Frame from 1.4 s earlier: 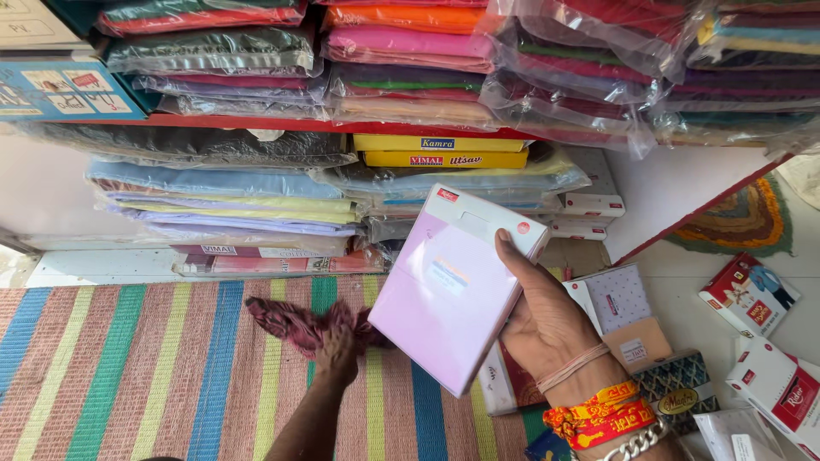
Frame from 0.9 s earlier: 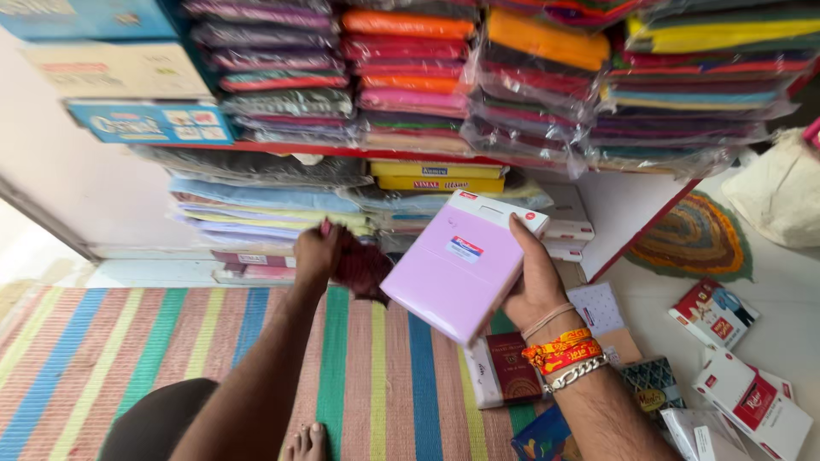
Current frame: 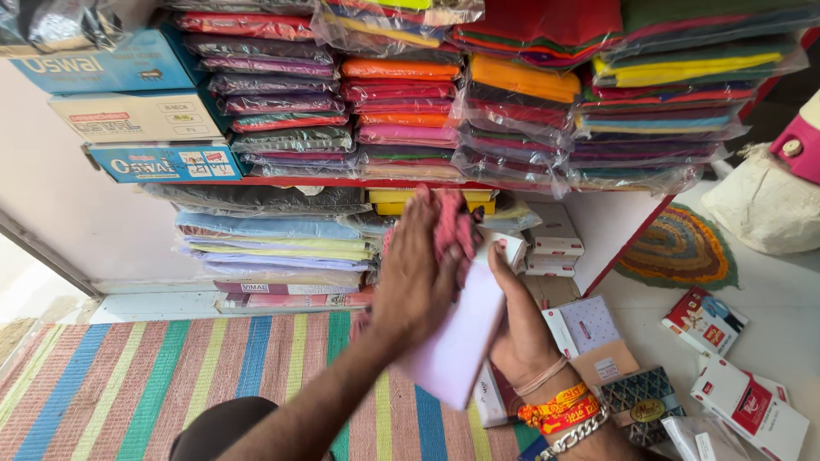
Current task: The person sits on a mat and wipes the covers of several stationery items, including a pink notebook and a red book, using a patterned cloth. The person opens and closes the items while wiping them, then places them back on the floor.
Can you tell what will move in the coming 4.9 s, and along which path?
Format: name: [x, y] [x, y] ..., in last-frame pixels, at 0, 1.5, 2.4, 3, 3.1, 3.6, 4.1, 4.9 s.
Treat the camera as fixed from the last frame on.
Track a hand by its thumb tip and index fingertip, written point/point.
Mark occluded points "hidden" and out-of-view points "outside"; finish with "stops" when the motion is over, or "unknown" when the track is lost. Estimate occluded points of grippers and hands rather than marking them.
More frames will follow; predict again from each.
pink and white flat box: [464, 327] [494, 328] [542, 281] [544, 274] [545, 270] [505, 254] [487, 261] [492, 284]
pink and black patterned cloth: [446, 230] [477, 249] [460, 323] [450, 304] [452, 306] [469, 308] [411, 269] [412, 227]
left hand: [466, 255]/[432, 204] [463, 260]/[463, 241] [466, 268]/[464, 261] [437, 253]/[435, 254] [431, 250]/[423, 249] [464, 268]/[446, 255] [422, 231]/[429, 228] [433, 229]/[430, 224]
right hand: [501, 259]/[475, 244] [483, 274]/[485, 251] [589, 235]/[564, 230] [610, 249]/[575, 236] [618, 254]/[583, 237] [580, 262]/[554, 247] [559, 245]/[525, 246] [533, 266]/[505, 254]

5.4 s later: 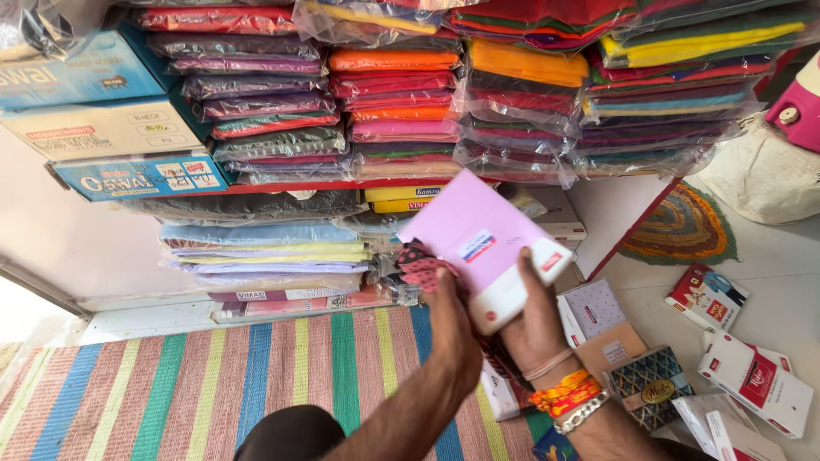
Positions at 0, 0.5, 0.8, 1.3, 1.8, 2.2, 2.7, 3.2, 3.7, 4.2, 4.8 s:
pink and white flat box: [484, 248] [489, 271] [534, 272] [533, 268] [590, 251] [615, 261] [611, 265] [605, 254] [579, 216] [565, 208] [565, 208]
pink and black patterned cloth: [420, 269] [373, 243] [403, 270] [405, 339] stops
left hand: [441, 273]/[450, 264] [342, 211]/[367, 203] [427, 235]/[409, 225] [461, 256]/[454, 267] [603, 300]/[556, 285] [605, 278]/[579, 274] [585, 276]/[578, 273] [593, 245]/[592, 250] [596, 238]/[588, 229] [561, 248]/[548, 208] [552, 293]/[546, 263]
right hand: [528, 249]/[504, 235] [546, 271]/[520, 259] [585, 270]/[564, 259] [590, 271]/[563, 258] [633, 261]/[597, 250] [637, 259]/[611, 255] [677, 274]/[646, 271] [643, 246]/[628, 248] [614, 241]/[606, 239] [580, 278]/[571, 278] [573, 296]/[566, 299]

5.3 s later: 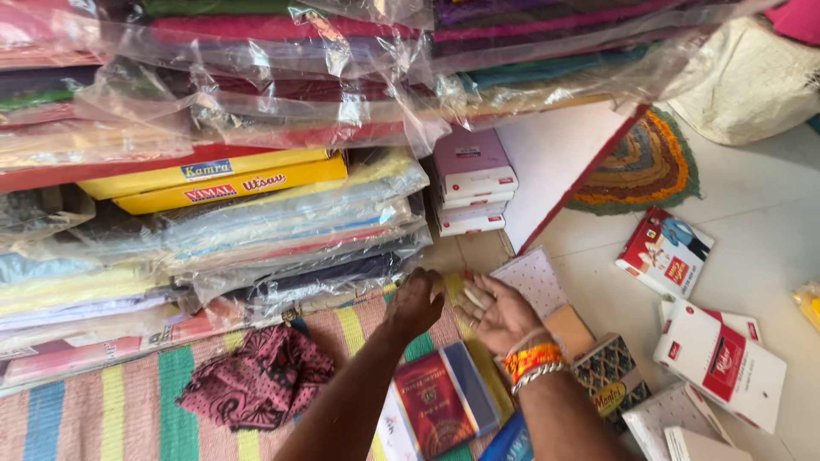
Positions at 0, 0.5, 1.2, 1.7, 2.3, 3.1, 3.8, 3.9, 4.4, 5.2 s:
clear plastic box with red label: [433, 403] [436, 413] [403, 366] hidden outside outside outside outside outside [41, 441]
left hand: [452, 286]/[447, 261] [432, 446]/[412, 352] [418, 342]/[405, 299] unknown
right hand: [481, 275]/[469, 276] [518, 288]/[506, 290] [469, 221]/[486, 228] outside/[196, 300] [159, 460]/[185, 319] outside/[62, 340] outside outside unknown

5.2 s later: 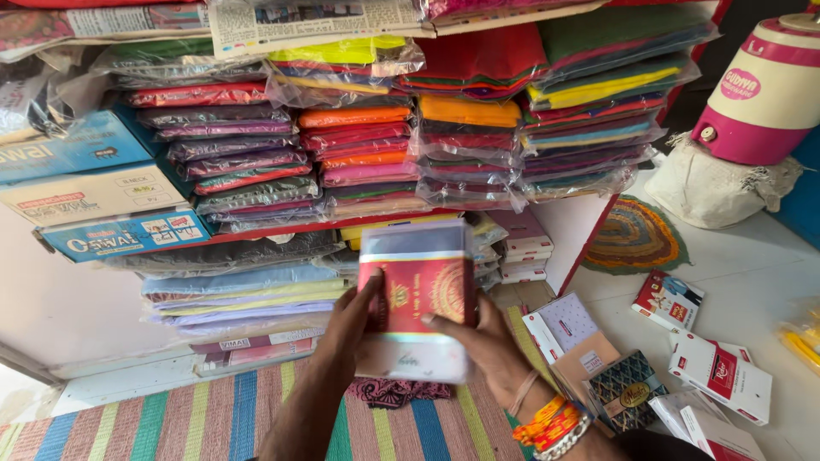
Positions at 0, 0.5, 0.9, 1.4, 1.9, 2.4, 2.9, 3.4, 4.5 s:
clear plastic box with red label: [414, 300] [442, 302] [409, 293] [395, 274] [432, 311] [437, 316] [427, 312] [425, 310] [464, 318]
black and white floral folded fabric set: hidden hidden hidden hidden [399, 307] [403, 312] [381, 310] [372, 305] [307, 296]
left hand: [375, 277]/[379, 288] [401, 285]/[414, 288] [377, 280]/[361, 273] [429, 328]/[419, 281] [379, 280]/[360, 255] [389, 295]/[385, 288] [374, 288]/[371, 275] [364, 279]/[350, 259] [275, 260]/[258, 240]
right hand: [428, 322]/[441, 293] [491, 284]/[455, 287] [466, 300]/[466, 283] [446, 285]/[429, 282] [490, 273]/[463, 266] [496, 272]/[477, 270] [479, 261]/[453, 265] [476, 267]/[458, 272] [492, 267]/[506, 291]

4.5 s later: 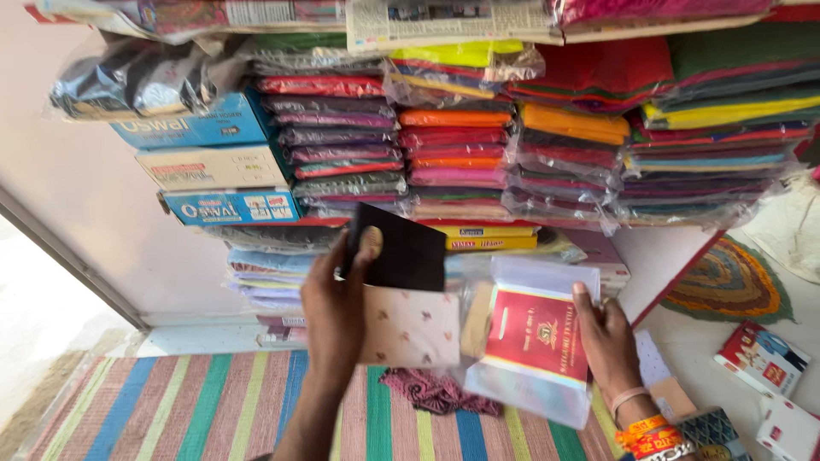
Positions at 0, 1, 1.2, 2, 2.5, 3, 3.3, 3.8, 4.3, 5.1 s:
pink and black patterned cloth: [436, 391] [436, 391] [436, 391] [510, 275] [489, 319] [601, 343] [508, 297] [514, 316] [534, 303] [512, 321]
clear plastic box with red label: [533, 338] [521, 352] [519, 349] [509, 336] [546, 338] [467, 317] [536, 346] [528, 352] [537, 315] [517, 315]
black and white floral folded fabric set: [400, 289] [383, 393] [374, 406] [368, 413] stops
left hand: [366, 250]/[351, 228] [355, 376]/[341, 369] [345, 403]/[320, 414] [453, 350]/[456, 351] [418, 249]/[414, 253] [591, 344]/[556, 274] [502, 268]/[471, 211] [495, 263]/[481, 240] [537, 306]/[514, 276] [460, 264]/[458, 260]
right hand: [573, 290]/[582, 317] [540, 347]/[577, 335] [533, 348]/[576, 333] [526, 354]/[558, 324] [571, 297]/[574, 286] [575, 301]/[563, 266] [557, 290]/[552, 270] [536, 303]/[535, 271] [505, 333]/[529, 277] [512, 339]/[522, 284]

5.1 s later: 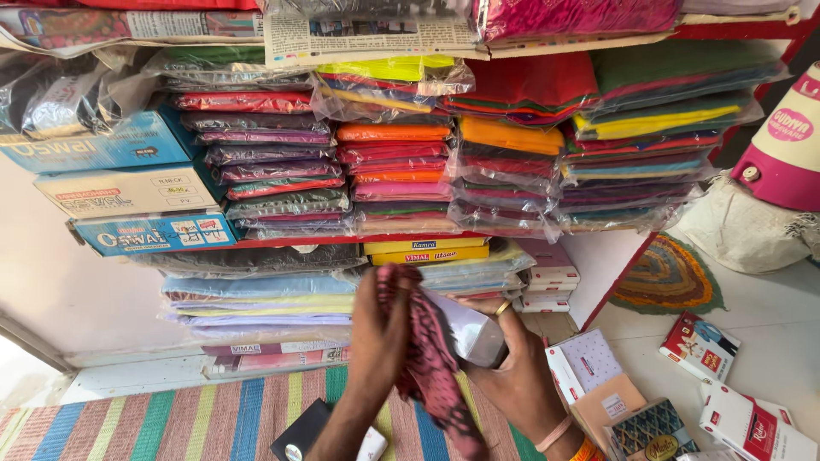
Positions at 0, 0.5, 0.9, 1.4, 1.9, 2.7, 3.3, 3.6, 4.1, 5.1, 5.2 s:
pink and black patterned cloth: [425, 352] [364, 299] [420, 345] [411, 312] [426, 298] [399, 327] [430, 325] [453, 334] [488, 330] [480, 336] [465, 325]
clear plastic box with red label: [461, 330] [449, 317] [458, 321] [471, 333] [470, 315] [496, 308] [487, 340] [493, 346] [480, 321] [433, 340] [430, 326]
left hand: [404, 281]/[404, 277] [332, 276]/[313, 258] [452, 323]/[424, 288] [443, 309]/[412, 276] [457, 324]/[453, 289] [451, 322]/[389, 283] [465, 361]/[448, 291] [486, 375]/[475, 312] [504, 375]/[499, 321] [516, 361]/[480, 302] [499, 350]/[466, 296]
right hand: [458, 355]/[465, 299] [450, 339]/[475, 295] [487, 306]/[510, 286] [506, 297]/[508, 280] [515, 293]/[521, 279] [543, 302]/[552, 286] [485, 315]/[485, 316] [510, 310]/[480, 315] [523, 308]/[496, 310] [527, 291]/[492, 283] [518, 306]/[487, 290]

